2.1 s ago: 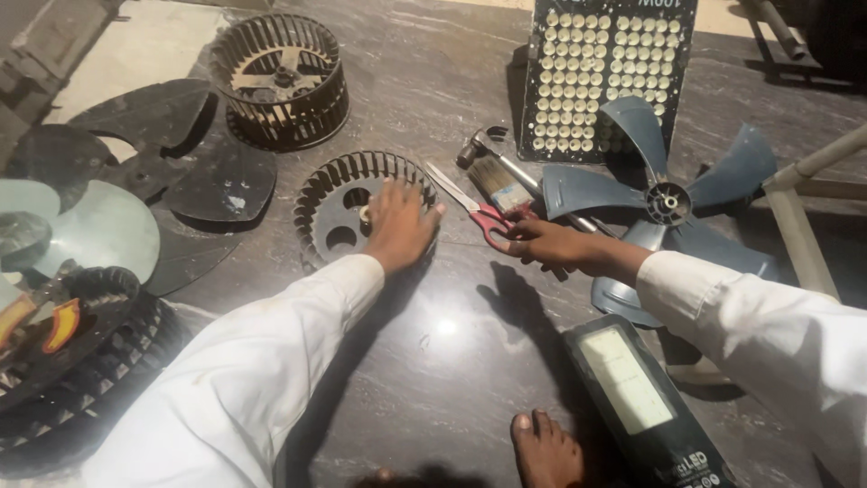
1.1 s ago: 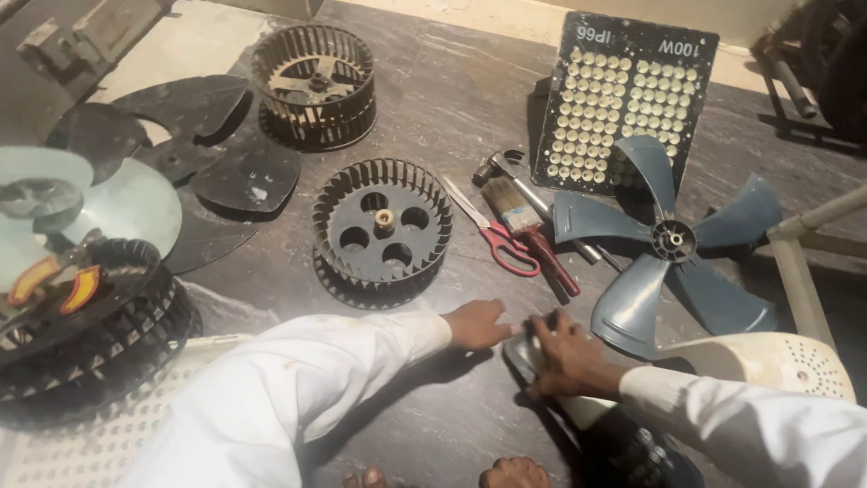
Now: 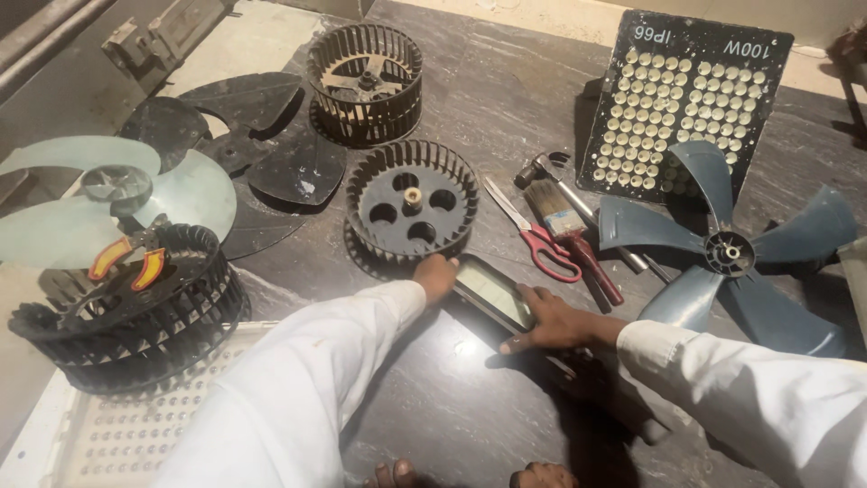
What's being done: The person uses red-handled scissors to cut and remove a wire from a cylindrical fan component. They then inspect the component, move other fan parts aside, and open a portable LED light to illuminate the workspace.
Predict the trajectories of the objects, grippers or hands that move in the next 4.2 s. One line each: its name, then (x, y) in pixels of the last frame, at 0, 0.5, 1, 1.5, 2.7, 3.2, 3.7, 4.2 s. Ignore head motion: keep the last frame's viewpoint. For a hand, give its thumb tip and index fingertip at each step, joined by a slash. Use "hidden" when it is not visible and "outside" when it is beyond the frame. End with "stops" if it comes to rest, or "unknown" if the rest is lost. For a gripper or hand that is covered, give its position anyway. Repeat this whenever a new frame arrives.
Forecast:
dark blower wheel with four holes and brass hub: (410, 207) (386, 176) (381, 191) (353, 220) stops
grey LED light housing: (535, 325) (501, 290) (495, 285) (504, 294) (511, 290) (506, 263) (505, 293) (487, 313)
black-framed glass LED light cover: (522, 312) (487, 282) (480, 283) (487, 292) (496, 291) hidden hidden hidden
paintbrush with dark red handle: (569, 230) (569, 230) (569, 230) (569, 230) (563, 220) (560, 213) stops
left hand: (457, 257)/(448, 270) (404, 253)/(411, 216) (333, 240)/(368, 215) (282, 231)/(294, 212) (484, 297)/(486, 268) (462, 286)/(482, 263) (464, 314)/(486, 272) (459, 353)/(468, 290)
right hand: (508, 354)/(519, 286) (509, 341)/(505, 259) (514, 324)/(519, 253) (542, 315)/(554, 255) (563, 299)/(560, 246) (557, 279)/(552, 261) (568, 312)/(559, 297) (570, 341)/(544, 328)

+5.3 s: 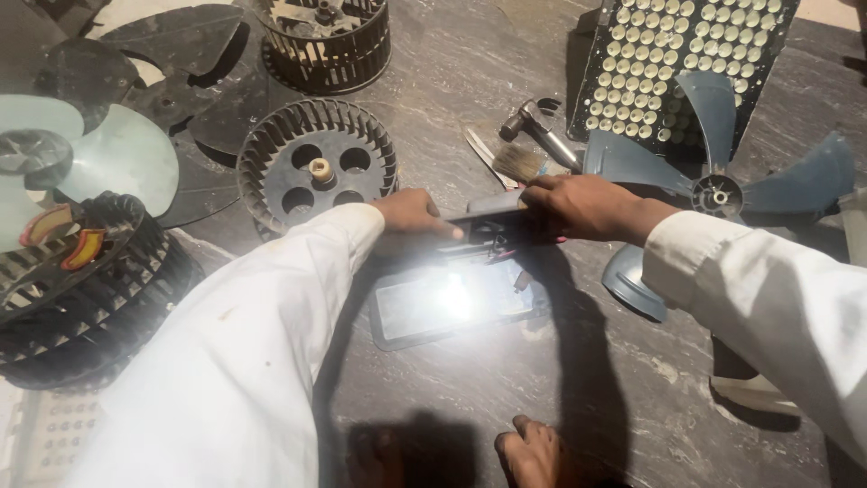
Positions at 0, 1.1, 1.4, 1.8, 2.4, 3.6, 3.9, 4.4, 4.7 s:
grey LED light housing: (463, 228) (478, 229) (479, 228) (481, 255) (471, 240) (471, 228) (466, 230) stops
left hand: (457, 241)/(435, 233) (459, 224)/(438, 211) (462, 217)/(440, 222) (456, 228)/(454, 251) (443, 212)/(431, 229) (453, 204)/(462, 202) (447, 207)/(451, 188) (431, 213)/(449, 193) (428, 220)/(449, 196)
right hand: (544, 233)/(526, 191) (553, 316)/(520, 294) (540, 302)/(516, 284) (575, 294)/(554, 273) (520, 242)/(509, 216) (510, 228)/(504, 209) (510, 225)/(504, 207) (510, 214)/(507, 204) (501, 215)/(501, 205)

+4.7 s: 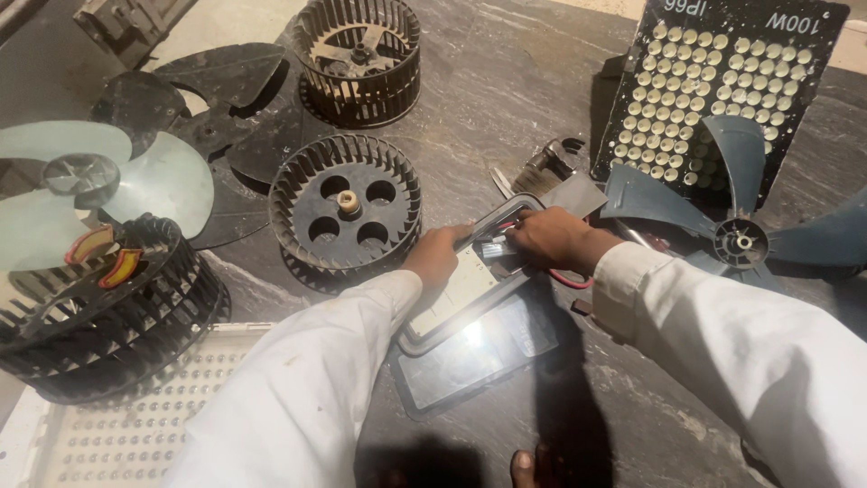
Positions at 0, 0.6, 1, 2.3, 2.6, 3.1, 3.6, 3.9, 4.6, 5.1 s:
black-framed glass LED light cover: (477, 351) (477, 351) (477, 351) (477, 351) (477, 351) (475, 353) (481, 359) (483, 358) (525, 408) (514, 365)
left hand: (447, 251)/(469, 228) (460, 242)/(474, 236) (458, 245)/(474, 231) (497, 313)/(461, 227) (493, 318)/(463, 228) (495, 325)/(465, 232) (493, 317)/(466, 227) (482, 311)/(465, 225) (478, 288)/(458, 225) (508, 303)/(495, 277)
right hand: (521, 250)/(521, 239) (526, 259)/(523, 242) (529, 260)/(528, 246) (556, 284)/(500, 264) (542, 317)/(507, 298) (539, 336)/(502, 291) (545, 323)/(520, 294) (549, 326)/(526, 301) (566, 327)/(537, 315) (574, 282)/(563, 276)

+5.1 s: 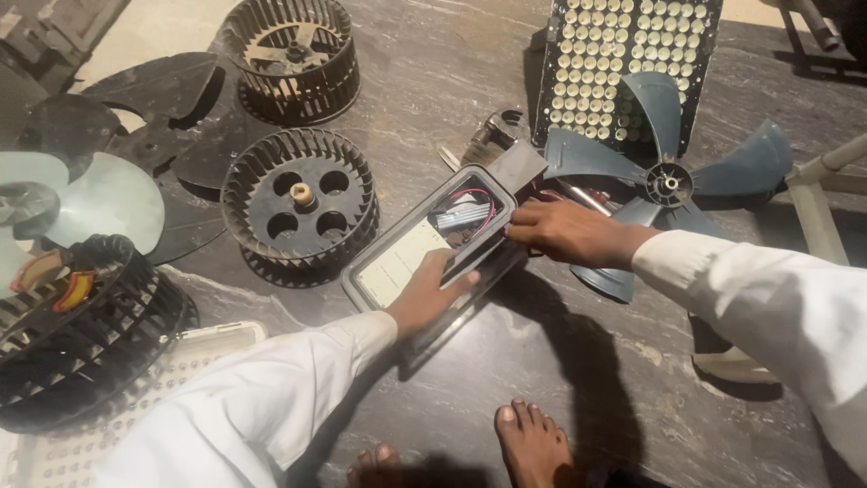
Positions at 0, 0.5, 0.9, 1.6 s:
black-framed glass LED light cover: (467, 305) (466, 253) (451, 254) (452, 243)
left hand: (474, 275)/(461, 254) (432, 233)/(441, 255) (416, 226)/(421, 235) (423, 220)/(424, 225)
right hand: (531, 245)/(521, 241) (524, 209)/(510, 197) (514, 216)/(509, 201) (524, 218)/(522, 213)

